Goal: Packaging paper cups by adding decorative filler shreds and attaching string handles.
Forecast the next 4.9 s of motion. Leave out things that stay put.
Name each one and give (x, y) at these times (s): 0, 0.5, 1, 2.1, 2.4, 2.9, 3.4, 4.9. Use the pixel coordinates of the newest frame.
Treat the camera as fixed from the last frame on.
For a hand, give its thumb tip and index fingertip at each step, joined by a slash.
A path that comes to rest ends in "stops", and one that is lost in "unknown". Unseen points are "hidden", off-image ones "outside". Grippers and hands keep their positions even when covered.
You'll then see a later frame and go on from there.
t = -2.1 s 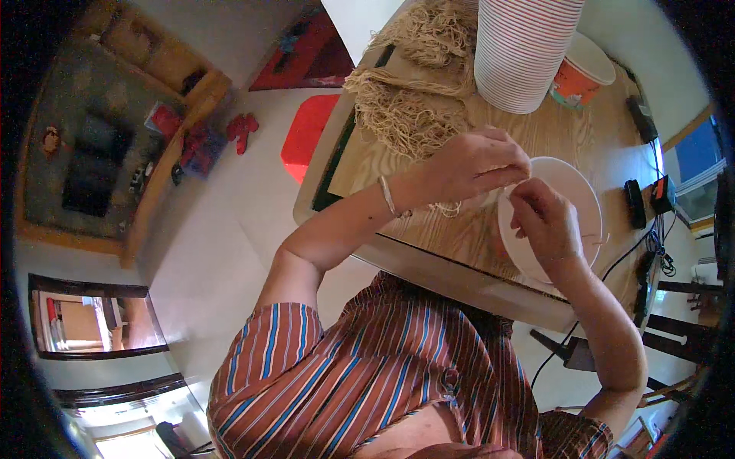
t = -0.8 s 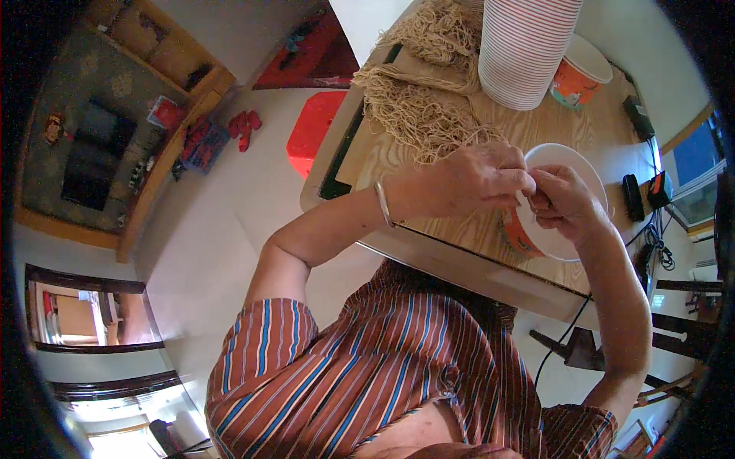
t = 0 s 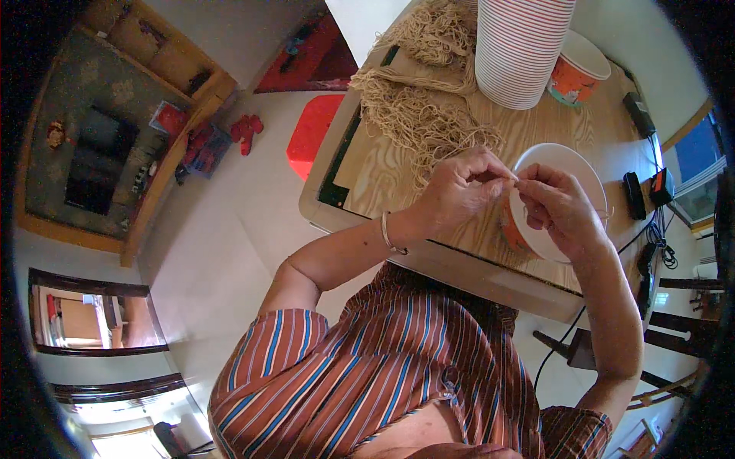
beige twine string: (516, 180) (521, 171) (516, 169) (498, 166) (500, 168) (505, 172) (509, 175) (505, 170)
left hand: (504, 189)/(510, 182) (510, 177)/(512, 168) (510, 170)/(506, 168) (495, 173)/(495, 177) (496, 174)/(496, 177) (497, 175)/(498, 172) (501, 178)/(499, 166) (498, 171)/(501, 171)
right hand: (522, 181)/(521, 190) (525, 178)/(524, 178) (520, 175)/(523, 174) (508, 174)/(503, 169) (508, 172)/(508, 171) (510, 170)/(508, 175) (516, 172)/(512, 180) (510, 178)/(511, 173)

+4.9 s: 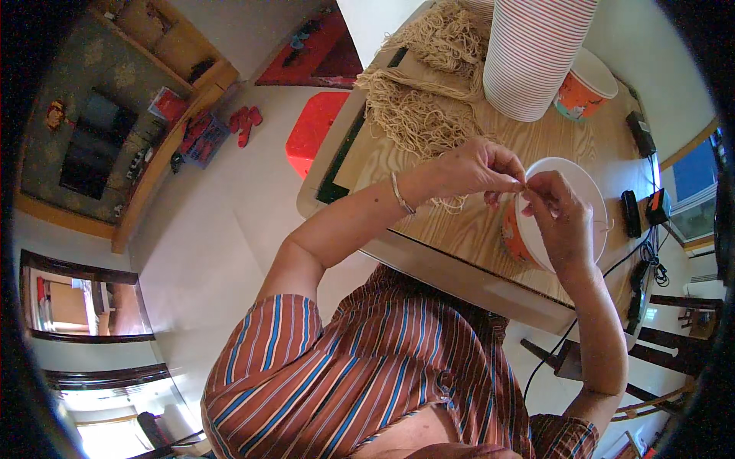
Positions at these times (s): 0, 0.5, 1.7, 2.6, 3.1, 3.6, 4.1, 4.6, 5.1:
beige twine string: (525, 186) (525, 184) (531, 191) (530, 189) (533, 190) (536, 191) (536, 192) (536, 196) (535, 200)
left hand: (518, 186)/(520, 186) (520, 187)/(522, 186) (520, 190)/(524, 191) (524, 186)/(524, 188) (527, 194)/(527, 192) (527, 193)/(530, 196) (531, 196)/(532, 198) (531, 200)/(531, 201) (518, 203)/(515, 202)
right hand: (530, 195)/(532, 190) (534, 196)/(534, 185) (536, 192)/(536, 196) (533, 191)/(534, 191) (540, 185)/(541, 191) (548, 188)/(543, 189) (540, 195)/(542, 192) (541, 190)/(546, 190) (547, 189)/(550, 192)

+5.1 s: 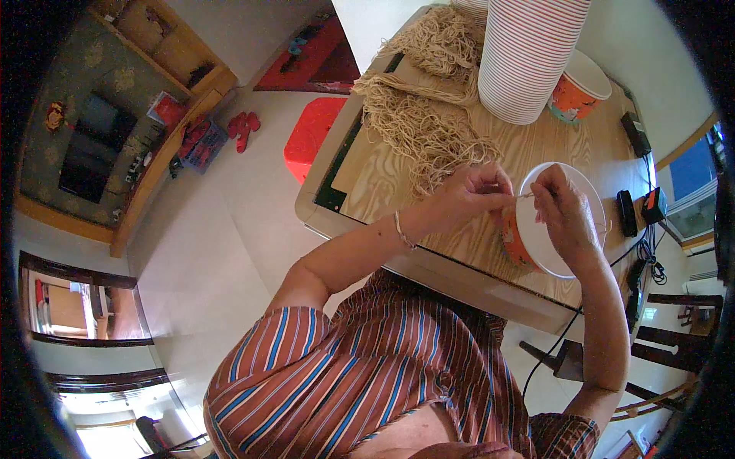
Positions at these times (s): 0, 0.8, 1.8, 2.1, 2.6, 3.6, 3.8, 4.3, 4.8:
orange paper cup with string handle: (554, 221) (554, 221) (550, 223) (550, 223) (556, 225) (593, 227) (602, 229) (583, 229) (572, 232)
beige twine string: (525, 196) (521, 190) (536, 192) (539, 189) (547, 194) (612, 176) (624, 185) (606, 183) (615, 207)
left hand: (509, 200)/(506, 200) (508, 197)/(509, 185) (513, 207)/(511, 202) (513, 201)/(517, 192) (522, 206)/(519, 202) (552, 208)/(550, 208) (560, 211)/(558, 211) (548, 198)/(549, 201) (548, 193)/(534, 185)
right hand: (536, 186)/(539, 189) (529, 181)/(534, 185) (551, 173)/(555, 166) (551, 171)/(555, 163) (556, 175)/(562, 168) (631, 163)/(628, 170) (604, 162)/(605, 169) (594, 203)/(588, 199) (611, 194)/(608, 189)

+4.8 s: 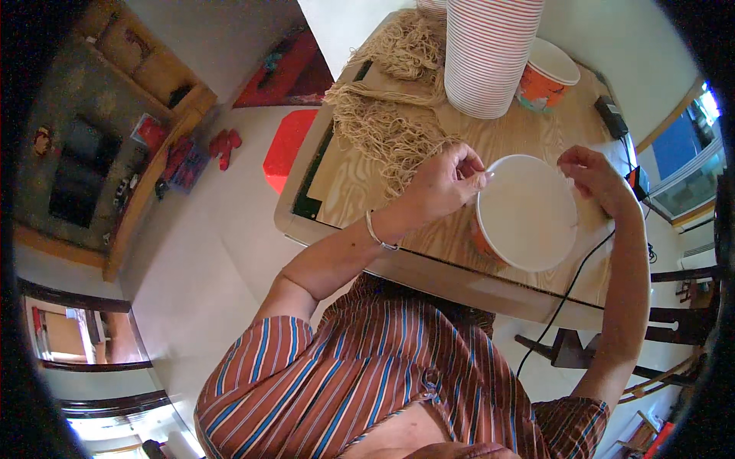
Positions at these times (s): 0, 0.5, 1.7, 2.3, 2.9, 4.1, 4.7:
orange paper cup with string handle: (525, 213) (530, 199) (567, 116) (573, 109) (584, 110) (601, 109) (601, 109)
orange patterned paper cup: (544, 86) (544, 86) (544, 86) (544, 86) (544, 86) (549, 64) (561, 97)
beige twine string: (570, 182) (582, 200) (563, 173) (585, 164) stops
left hand: (489, 176)/(477, 171) (491, 166)/(483, 164) (563, 153)/(568, 146) (553, 116)/(554, 94) (566, 101)/(574, 83) (602, 67)/(596, 62) (600, 79)/(597, 79)
right hand: (567, 171)/(564, 166) (569, 184)/(577, 181) (595, 159)/(593, 148) (605, 123)/(606, 104) (610, 124)/(611, 107) (668, 179)/(660, 143) (668, 177)/(670, 150)

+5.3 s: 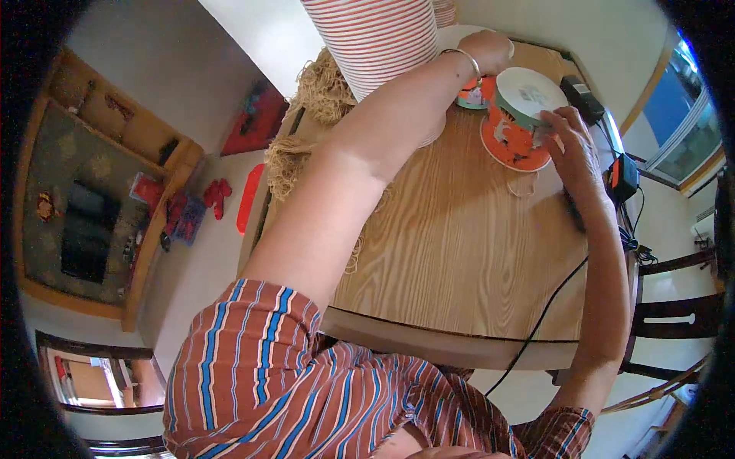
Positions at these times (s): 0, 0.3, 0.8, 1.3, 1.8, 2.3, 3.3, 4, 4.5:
orange paper cup with string handle: (523, 119) (513, 122) (496, 137) (470, 147) (447, 157) stops
orange patterned paper cup: (477, 88) (464, 76) (460, 22) (256, 318) (208, 311) (204, 310) (202, 314) (218, 318) (212, 326)
orange patterned paper cup: (469, 44) (454, 36) outside (258, 241) (224, 280) (220, 276) (218, 279) (231, 279) (232, 300)
left hand: (498, 63)/(497, 61) (480, 43)/(482, 43) outside (244, 300)/(235, 280) (224, 335)/(219, 325) (225, 329)/(218, 317) (226, 344)/(215, 331) (197, 257)/(196, 242) (188, 277)/(186, 260)
right hand: (549, 139)/(545, 115) (526, 128)/(525, 120) (497, 150)/(506, 127) (280, 307)/(297, 271) (234, 317)/(219, 297) (222, 323)/(209, 299) (221, 334)/(228, 290) (212, 321)/(219, 295) (195, 282)/(188, 266)

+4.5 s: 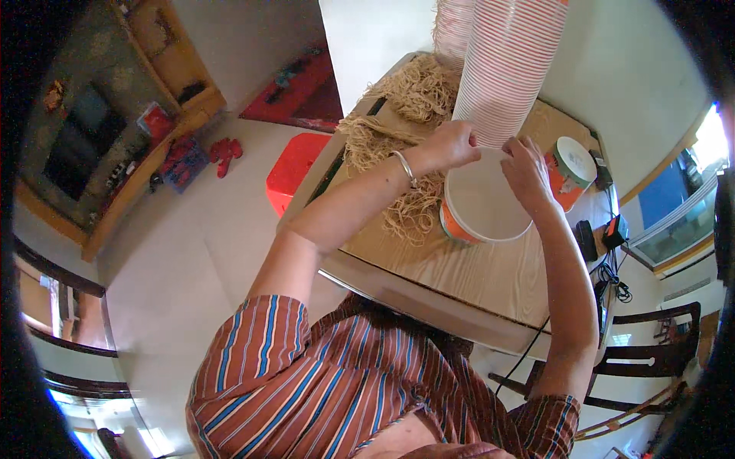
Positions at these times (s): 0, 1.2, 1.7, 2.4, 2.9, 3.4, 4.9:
orange patterned paper cup: (473, 211) (460, 193) (449, 194) (420, 198) (441, 188) (442, 196) (406, 145)
orange patterned paper cup: (489, 195) (479, 170) (467, 162) (437, 164) (451, 149) (456, 164) (541, 148)
left hand: (477, 157)/(468, 144) (453, 198)/(446, 131) (459, 202)/(450, 134) (437, 212)/(428, 144) (450, 230)/(426, 148) (444, 235)/(424, 159) (414, 185)/(377, 122)
right hand: (508, 162)/(507, 147) (504, 163)/(508, 161) (456, 168)/(467, 177) (428, 185)/(437, 186) (445, 159)/(455, 162) (456, 164)/(466, 168) (591, 164)/(599, 147)

